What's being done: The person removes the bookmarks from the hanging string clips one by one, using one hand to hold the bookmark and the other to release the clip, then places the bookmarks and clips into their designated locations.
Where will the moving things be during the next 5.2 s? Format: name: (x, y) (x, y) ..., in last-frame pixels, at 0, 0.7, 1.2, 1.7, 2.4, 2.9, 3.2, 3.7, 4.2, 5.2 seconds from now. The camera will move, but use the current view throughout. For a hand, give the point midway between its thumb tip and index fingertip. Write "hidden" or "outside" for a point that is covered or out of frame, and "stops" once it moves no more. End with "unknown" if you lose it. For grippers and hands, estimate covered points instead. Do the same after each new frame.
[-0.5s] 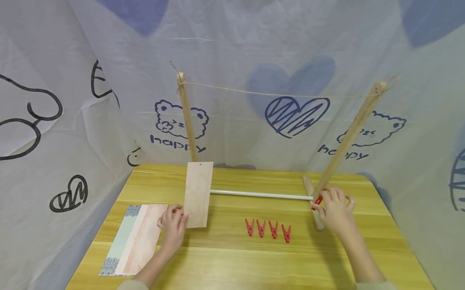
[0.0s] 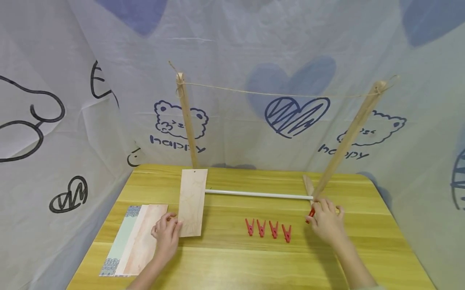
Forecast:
pale pink paper bookmark: (192, 202) (177, 213) (167, 222) (158, 229) (157, 236) stops
red plastic clothespin: (310, 215) (310, 226) (310, 231) (309, 236) hidden hidden hidden hidden hidden hidden
left hand: (183, 219) (169, 230) (157, 237) (148, 243) (145, 247) stops
right hand: (303, 209) (302, 216) (302, 220) (300, 223) (299, 222) (297, 223) (297, 223) (297, 221) (296, 221) (294, 221)

